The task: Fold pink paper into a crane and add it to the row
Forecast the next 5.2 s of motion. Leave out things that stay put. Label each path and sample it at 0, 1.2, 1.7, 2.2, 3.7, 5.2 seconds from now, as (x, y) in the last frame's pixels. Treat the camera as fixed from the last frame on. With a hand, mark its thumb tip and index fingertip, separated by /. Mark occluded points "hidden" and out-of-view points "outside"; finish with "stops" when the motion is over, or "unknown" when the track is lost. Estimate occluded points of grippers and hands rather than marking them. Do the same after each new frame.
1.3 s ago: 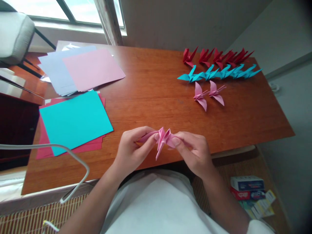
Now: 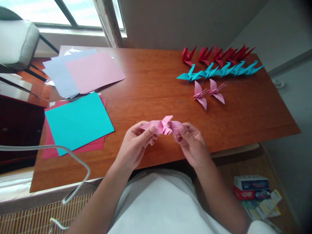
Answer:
pink origami crane: (165, 127) (167, 124) (166, 135) (168, 141) (168, 132) (175, 142)
left hand: (156, 127)/(155, 131) (146, 120)/(146, 126) (149, 122)/(146, 128) (153, 126)/(149, 131) (162, 137)/(159, 139) (159, 145)/(152, 154)
right hand: (181, 127)/(181, 131) (189, 117)/(187, 125) (179, 117)/(184, 128) (178, 123)/(185, 131) (181, 120)/(180, 119) (198, 134)/(190, 144)

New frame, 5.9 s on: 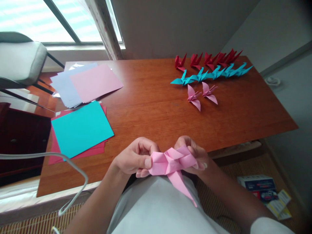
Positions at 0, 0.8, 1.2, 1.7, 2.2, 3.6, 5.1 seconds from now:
pink origami crane: (173, 162) (163, 135) (166, 150) (165, 140) (164, 135) (162, 131) (160, 122)
left hand: (153, 161)/(149, 167) (157, 136)/(154, 145) (157, 153)/(155, 158) (147, 143)/(148, 152) (143, 136)/(145, 155) (140, 135)/(144, 152) (140, 129)/(146, 138)
right hand: (188, 148)/(186, 157) (173, 136)/(171, 139) (179, 147)/(177, 155) (183, 136)/(180, 144) (185, 132)/(179, 147) (184, 129)/(179, 145) (182, 119)/(171, 131)

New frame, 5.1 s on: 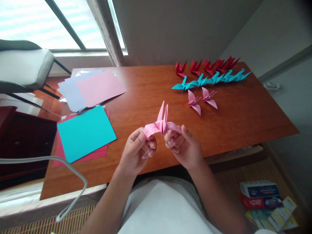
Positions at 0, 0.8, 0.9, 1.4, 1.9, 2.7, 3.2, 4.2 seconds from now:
pink origami crane: (162, 126) (161, 133) (161, 133) (162, 128) (161, 130) (157, 134) (159, 134) (161, 128)
left hand: (143, 133)/(148, 142) (137, 134)/(142, 148) (136, 135)/(142, 150) (145, 132)/(145, 145) (156, 136)/(152, 123) (166, 139)/(158, 124) (169, 141)/(161, 126) (164, 143)/(145, 124)
right hand: (183, 124)/(172, 135) (180, 130)/(180, 138) (179, 133)/(180, 142) (179, 126)/(171, 128) (172, 128)/(172, 123) (176, 129)/(174, 127) (171, 130)/(170, 130) (174, 123)/(172, 125)

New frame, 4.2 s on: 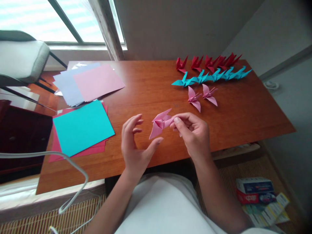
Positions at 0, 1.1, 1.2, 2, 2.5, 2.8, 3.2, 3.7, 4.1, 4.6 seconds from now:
pink origami crane: (160, 123) (166, 121) (166, 121) (168, 120) (168, 128) (171, 131) (169, 134) stops
left hand: (162, 139)/(143, 119) (168, 127)/(169, 122) (168, 126)/(169, 121) (169, 126)/(170, 124) (169, 126)/(171, 124) (169, 129)/(171, 127) (167, 131)/(171, 130) stops
right hand: (174, 118)/(172, 120) (171, 125)/(169, 126) (171, 125)/(170, 126) (173, 124)/(171, 127) (173, 124)/(170, 125) (175, 125)/(174, 125) (173, 128)/(174, 128) (169, 130)/(171, 133) stops

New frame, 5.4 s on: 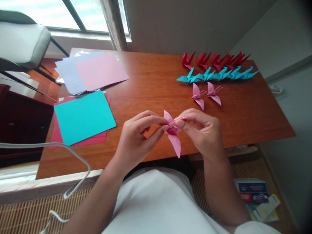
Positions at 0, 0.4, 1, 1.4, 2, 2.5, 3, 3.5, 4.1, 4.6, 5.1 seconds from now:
left hand: (168, 127)/(170, 127) (164, 126)/(169, 126) (169, 129)/(171, 129) (166, 128)/(171, 127) (169, 125)/(173, 127) (169, 125)/(172, 126) (171, 125)/(173, 126) (171, 128)/(171, 131) (173, 127)/(170, 129) (172, 125)/(170, 128) (176, 125)/(170, 127)
right hand: (176, 123)/(176, 124) (175, 123)/(176, 124) (174, 123)/(176, 124) (175, 123)/(174, 124) (172, 125)/(173, 125) (175, 124)/(174, 124) (177, 121)/(175, 122) (185, 116)/(187, 119) (175, 120)/(174, 124) (177, 119)/(173, 124) (172, 121)/(172, 124)

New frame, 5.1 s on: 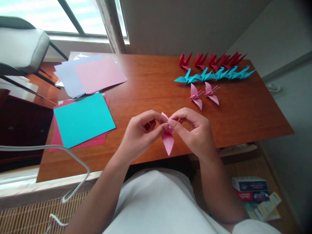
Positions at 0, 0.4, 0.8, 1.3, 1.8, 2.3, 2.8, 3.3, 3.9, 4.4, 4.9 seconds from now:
pink origami crane: (168, 131) (168, 131) (166, 130) (165, 128) (166, 126) (164, 116) (165, 117) (166, 118) (167, 122) (170, 129) (171, 130)
left hand: (174, 126)/(168, 127) (174, 127)/(169, 128) (171, 124)/(169, 126) (169, 124)/(168, 124) (169, 124)/(171, 124) (166, 123)/(171, 119) (168, 123)/(171, 118) (168, 124)/(173, 119) (170, 122)/(173, 119) (170, 123)/(174, 123) (174, 125)/(175, 122)
right hand: (170, 121)/(170, 124) (169, 122)/(170, 123) (169, 122)/(169, 124) (170, 121)/(171, 124) (174, 124)/(173, 124) (176, 121)/(175, 119) (177, 122)/(175, 120) (177, 123)/(175, 122) (178, 124)/(174, 124) (176, 123)/(173, 124) (174, 122)/(174, 122)

